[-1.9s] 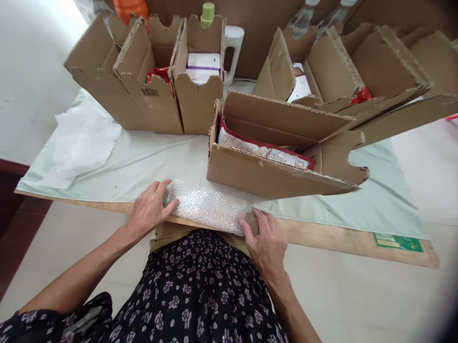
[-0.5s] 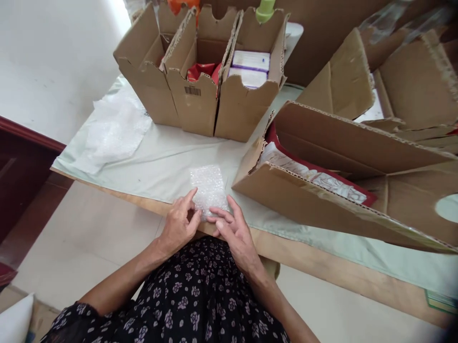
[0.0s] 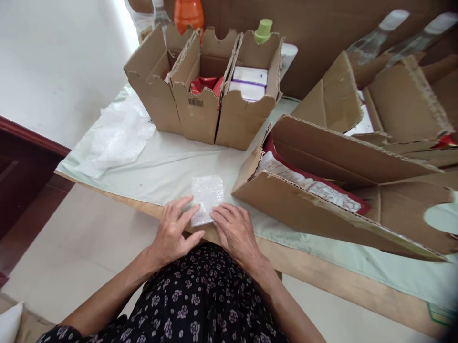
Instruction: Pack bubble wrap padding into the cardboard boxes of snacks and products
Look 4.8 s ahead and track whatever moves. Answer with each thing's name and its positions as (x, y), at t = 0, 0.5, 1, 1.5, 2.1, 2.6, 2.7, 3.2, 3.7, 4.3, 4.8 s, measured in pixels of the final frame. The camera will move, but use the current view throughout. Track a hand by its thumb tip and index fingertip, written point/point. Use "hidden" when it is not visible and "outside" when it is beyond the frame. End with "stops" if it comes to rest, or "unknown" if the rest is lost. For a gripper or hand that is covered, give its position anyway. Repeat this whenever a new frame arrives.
small folded bubble wrap sheet: (207, 198) (204, 199) (209, 234) (374, 151) (287, 172) (284, 118) stops
cardboard box with red-and-white snack bag: (336, 191) (336, 191) (336, 191) (336, 191) (336, 191) (337, 189) (320, 187) (310, 190) (264, 185) (275, 174) (281, 175)
left hand: (199, 223)/(201, 207) (193, 208)/(193, 196) (207, 236)/(205, 223) (221, 232)/(231, 220) (224, 237)/(237, 230) (254, 202)/(246, 163) (272, 203)/(257, 162) (251, 233)/(239, 212) (225, 247)/(209, 208) (261, 259)/(246, 210) (268, 259)/(255, 207)
right hand: (215, 218)/(208, 215) (210, 217)/(203, 211) (210, 244)/(213, 219) (400, 162)/(401, 168) (312, 169)/(301, 176) (391, 255)/(386, 236) (335, 234)/(333, 219) (348, 248)/(342, 212) (343, 189)/(318, 157) (355, 146)/(337, 118) (370, 155)/(356, 123)

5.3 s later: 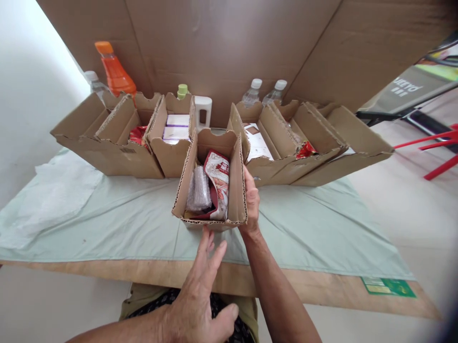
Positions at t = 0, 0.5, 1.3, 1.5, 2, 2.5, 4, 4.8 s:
cardboard box with red-and-white snack bag: (212, 181) (218, 150) (217, 145) (220, 141) stops
left hand: (222, 301)/(224, 241) (233, 225)/(233, 194) (209, 197)/(209, 186) (207, 200)/(207, 189) (206, 204)/(210, 193) (205, 204)/(211, 193) (206, 205)/(211, 197) (205, 205)/(211, 197)
right hand: (250, 189)/(239, 162) (288, 173)/(301, 148) (295, 161)/(289, 155) (299, 130)/(295, 133) (264, 120)/(263, 122) (259, 125)/(262, 125) (261, 143)/(259, 145) (263, 109)/(264, 117)

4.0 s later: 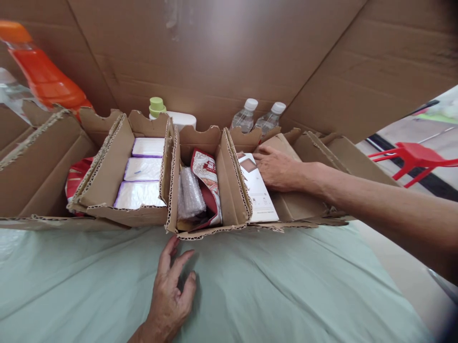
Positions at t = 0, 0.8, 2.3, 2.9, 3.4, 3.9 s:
small bubble wrap piece: hidden (239, 133) (246, 139) hidden hidden hidden
left hand: (186, 270)/(193, 254) (185, 269)/(193, 254) (183, 269)/(189, 253) (190, 259)/(188, 235) (187, 254)/(188, 234) (161, 283)/(173, 262)
right hand: (254, 177)/(251, 177) (258, 138)/(258, 147) (266, 138)/(256, 141) (274, 208)/(272, 220) (289, 165)/(270, 167) (281, 200)/(264, 195)

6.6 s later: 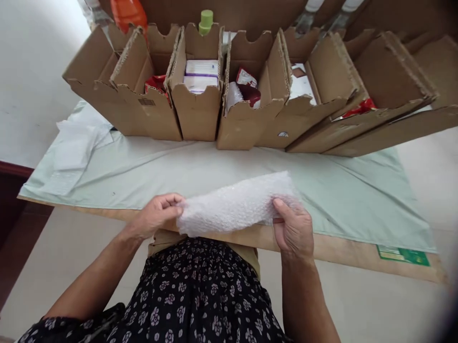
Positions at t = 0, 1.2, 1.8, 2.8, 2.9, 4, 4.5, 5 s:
large bubble wrap sheet: (236, 205) (225, 195) (235, 188) (230, 196) (227, 196) (235, 195) (232, 190) (231, 185)
left hand: (187, 209)/(188, 209) (191, 197)/(196, 190) (181, 170)/(180, 170) (203, 207)/(209, 190) (200, 219)/(208, 197) (196, 181)/(199, 174) (197, 174)/(199, 169) (213, 199)/(221, 178)
right hand: (273, 197)/(273, 195) (258, 203)/(252, 205) (305, 178)/(300, 178) (272, 209)/(271, 195) (274, 230)/(267, 211) (272, 201)/(279, 190) (267, 192)/(273, 179) (248, 205)/(246, 189)

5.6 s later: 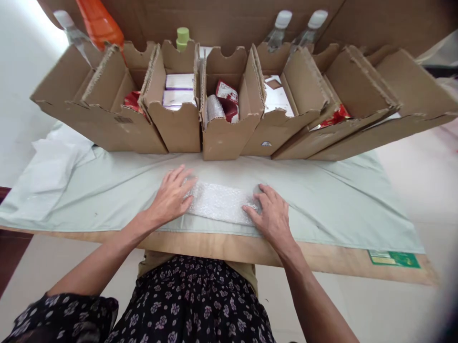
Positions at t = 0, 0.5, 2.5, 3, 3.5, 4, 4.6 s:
large bubble wrap sheet: (220, 202) (223, 210) (194, 106) (188, 94) (179, 110) (185, 83) (185, 83)
cardboard box with white-and-purple packs: (176, 99) (176, 99) (176, 99) (176, 99) (170, 110) (219, 193) (262, 172)
left hand: (189, 194)/(197, 181) (190, 204)/(199, 196) (164, 67)/(174, 85) (158, 78)/(167, 89) (151, 198)/(158, 198) (169, 221)/(156, 187) (203, 197)/(200, 180)
right hand: (246, 200)/(250, 197) (251, 208)/(259, 190) (179, 51)/(189, 58) (179, 55)/(191, 67) (166, 139)/(170, 148) (309, 210)/(276, 202) (273, 197)/(279, 193)

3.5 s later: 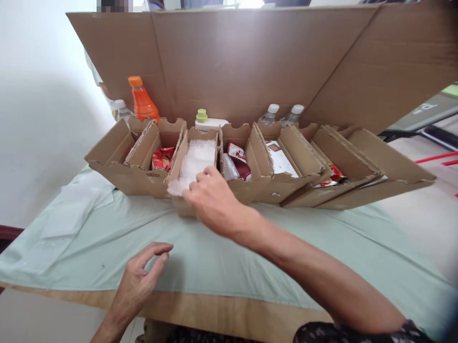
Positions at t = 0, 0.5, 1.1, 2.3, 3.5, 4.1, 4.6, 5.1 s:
large bubble wrap sheet: (195, 164) (203, 145) stops
cardboard box with white-and-purple packs: (195, 171) (242, 253) (277, 228) (396, 252) (177, 219) (191, 193) (203, 158) (199, 156)
left hand: (168, 252)/(173, 251) (183, 281)/(172, 238) (219, 252)/(215, 231) (233, 283)/(221, 239) (181, 320)/(157, 283) (204, 281)/(187, 244) (217, 222)/(204, 194) (160, 258)/(162, 242)
right hand: (191, 196)/(192, 202) (338, 282)/(304, 272) (291, 255)/(294, 248) (335, 291)/(354, 260) (215, 215)/(207, 202) (221, 220)/(216, 217) (223, 219)/(217, 216) (164, 179)/(159, 166)

